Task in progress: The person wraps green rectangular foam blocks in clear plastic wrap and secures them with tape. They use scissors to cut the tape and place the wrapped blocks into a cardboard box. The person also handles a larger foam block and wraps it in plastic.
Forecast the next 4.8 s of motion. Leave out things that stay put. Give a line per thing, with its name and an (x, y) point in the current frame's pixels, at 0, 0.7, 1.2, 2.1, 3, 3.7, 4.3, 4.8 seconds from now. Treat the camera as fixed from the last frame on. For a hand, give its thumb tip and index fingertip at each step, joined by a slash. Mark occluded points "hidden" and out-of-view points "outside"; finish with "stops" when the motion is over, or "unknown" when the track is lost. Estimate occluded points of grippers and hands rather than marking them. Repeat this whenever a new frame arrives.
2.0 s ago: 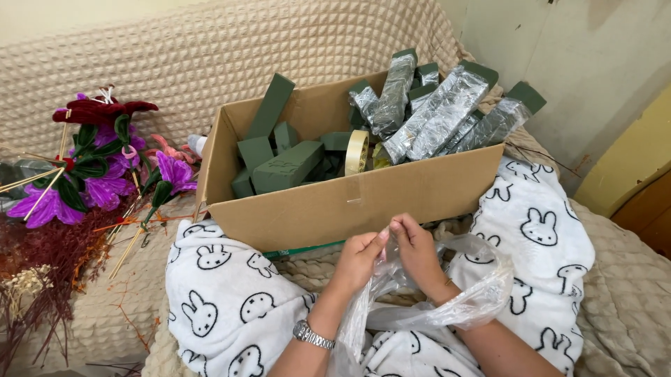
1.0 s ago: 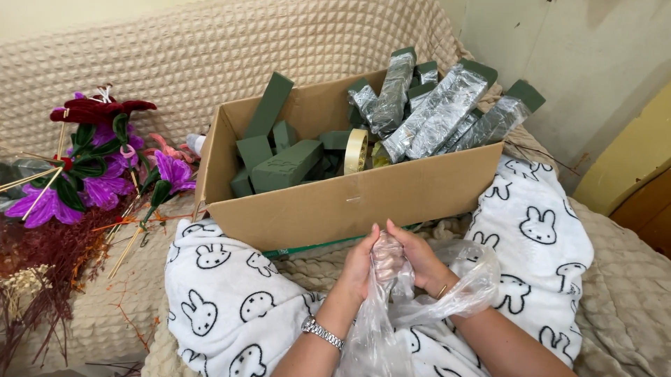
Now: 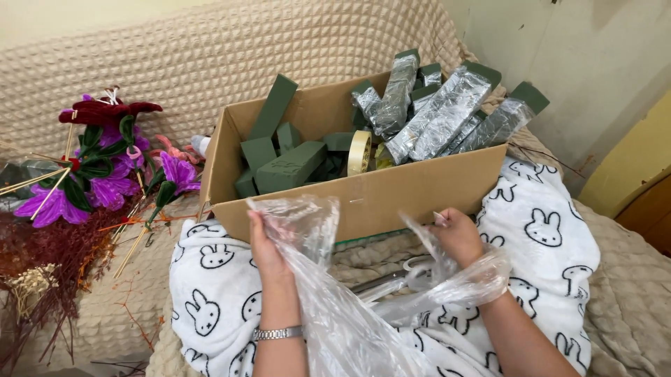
small clear plastic bag piece: (320, 272) (351, 307) (387, 245) (398, 237) (344, 247) (384, 257) (386, 236) (377, 243)
long clear plastic wrap: (456, 285) (461, 323) stops
left hand: (249, 209)/(266, 211) (329, 228)/(323, 240) (310, 267)/(314, 273) (363, 244)/(361, 244) (406, 243)/(383, 243) (372, 233)/(371, 233) (384, 248)/(376, 247) (373, 236)/(365, 237)
right hand: (427, 229)/(437, 226) (374, 284)/(343, 327) (450, 213)/(445, 182) (465, 189)/(411, 200) (387, 245)/(399, 238) (407, 244)/(386, 220) (430, 209)/(423, 218) (411, 215)/(408, 227)

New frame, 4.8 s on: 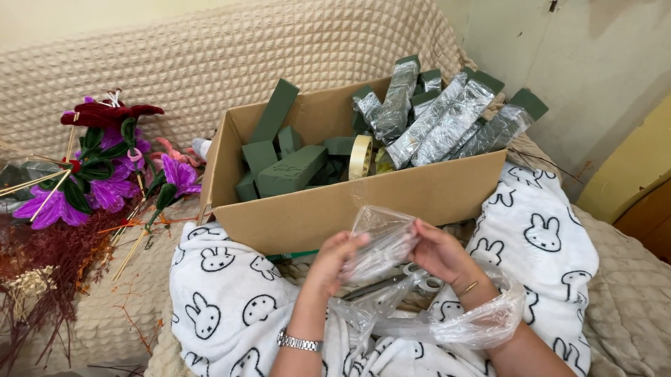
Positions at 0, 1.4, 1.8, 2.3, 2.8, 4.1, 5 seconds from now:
large green foam block: (290, 172) (290, 172) (290, 172) (290, 172) (290, 172) (283, 173) (356, 96)
small clear plastic bag piece: (380, 244) (387, 249) (383, 254) (375, 254) (368, 249) (346, 250) (349, 239)
long clear plastic wrap: (461, 323) (465, 324) (466, 324) (466, 322) (465, 321) (377, 249) (461, 261)
left hand: (375, 236)/(367, 237) (374, 247)/(370, 244) (356, 232)/(353, 235) (342, 244)/(345, 222) (331, 231)/(330, 233) (345, 235)/(344, 238) (314, 209)/(315, 208)
right hand: (413, 216)/(410, 228) (416, 229)/(405, 224) (393, 260)/(389, 251) (394, 260)/(401, 260) (400, 247)/(408, 240) (310, 164)/(265, 163) (396, 124)/(399, 55)

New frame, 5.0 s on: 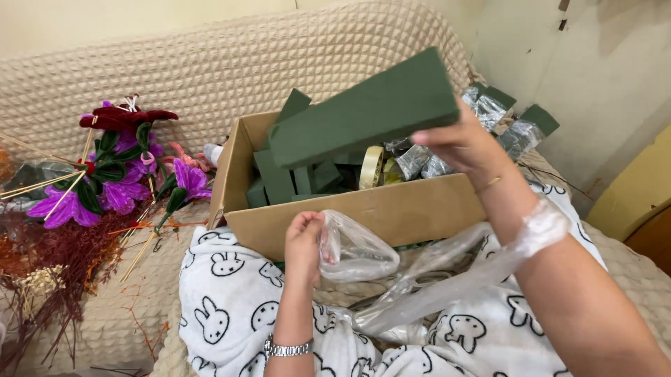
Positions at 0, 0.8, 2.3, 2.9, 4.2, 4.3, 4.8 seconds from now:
large green foam block: (367, 111) (424, 159) (369, 159) (391, 140) (376, 157) (381, 155) (382, 167)
small clear plastic bag piece: (354, 249) (349, 210) (315, 151) (336, 125) (328, 136) (335, 138) (333, 139)
long clear plastic wrap: (467, 274) (496, 275) (509, 317) (508, 321) (506, 331) (506, 332) (502, 335)
left hand: (321, 218)/(322, 217) (304, 184)/(307, 186) (312, 99)/(313, 103) (309, 140)/(298, 143) (354, 159)/(366, 155) (334, 159)/(335, 160) (364, 161)/(369, 155)
right hand: (404, 140)/(409, 74) (461, 182)/(448, 103) (401, 188)/(413, 122) (429, 172)/(437, 134) (385, 194)/(422, 156) (392, 194)/(432, 156) (380, 207)/(436, 165)

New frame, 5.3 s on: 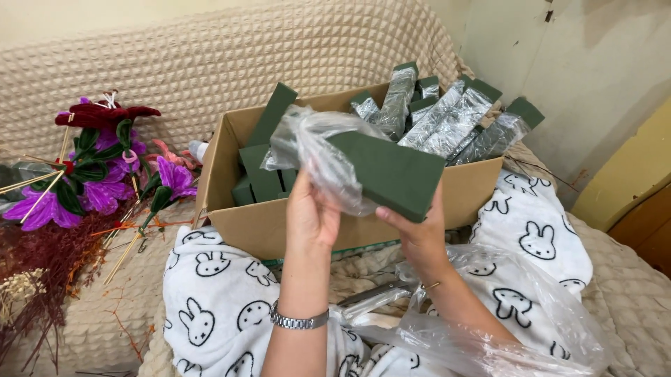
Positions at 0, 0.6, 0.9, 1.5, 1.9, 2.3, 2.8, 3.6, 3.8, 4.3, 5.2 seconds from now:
large green foam block: (367, 171) (354, 182) (367, 173) (395, 193) (398, 210) (395, 226) (387, 256) (363, 225) (372, 232) (347, 220) (347, 248)
small clear plastic bag piece: (315, 157) (310, 171) (325, 171) (358, 208) (361, 211) (365, 230) (385, 271) (361, 239) (367, 246) (344, 231) (342, 256)
left hand: (309, 158)/(322, 155) (315, 157)/(325, 152) (336, 176)/(346, 170) (327, 194)/(311, 174) (311, 186)/(319, 194) (322, 191)/(322, 184) (392, 272)/(405, 240) (382, 227)/(359, 214) (398, 248)/(372, 217) (334, 223)/(328, 219) (287, 214)/(290, 212)
right hand: (372, 213)/(423, 161) (372, 226)/(417, 159) (386, 210)/(421, 151) (442, 222)/(447, 172) (444, 243)/(445, 179) (455, 240)/(451, 184) (438, 252)/(419, 205) (394, 213)/(407, 211) (398, 202)/(409, 207) (346, 262)/(363, 224) (381, 284)/(376, 239)

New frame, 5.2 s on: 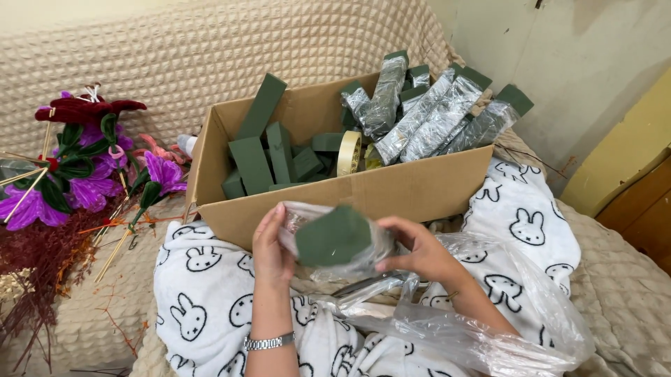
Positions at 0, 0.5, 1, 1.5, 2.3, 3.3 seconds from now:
large green foam block: (341, 241) (355, 207) (344, 217) (345, 227) (361, 230) (366, 240)
small clear plastic bag piece: (335, 249) (345, 220) (351, 228) (353, 240) (354, 254) (359, 263)
left hand: (279, 208)/(282, 206) (343, 231)/(321, 231) (357, 231)/(352, 233) (313, 222)/(308, 228) (321, 223)/(301, 216) (329, 249)/(326, 193)
right hand: (375, 277)/(369, 232) (370, 246)/(380, 203) (365, 253)/(371, 212) (368, 258)/(371, 216) (378, 266)/(373, 225) (392, 268)/(370, 236)

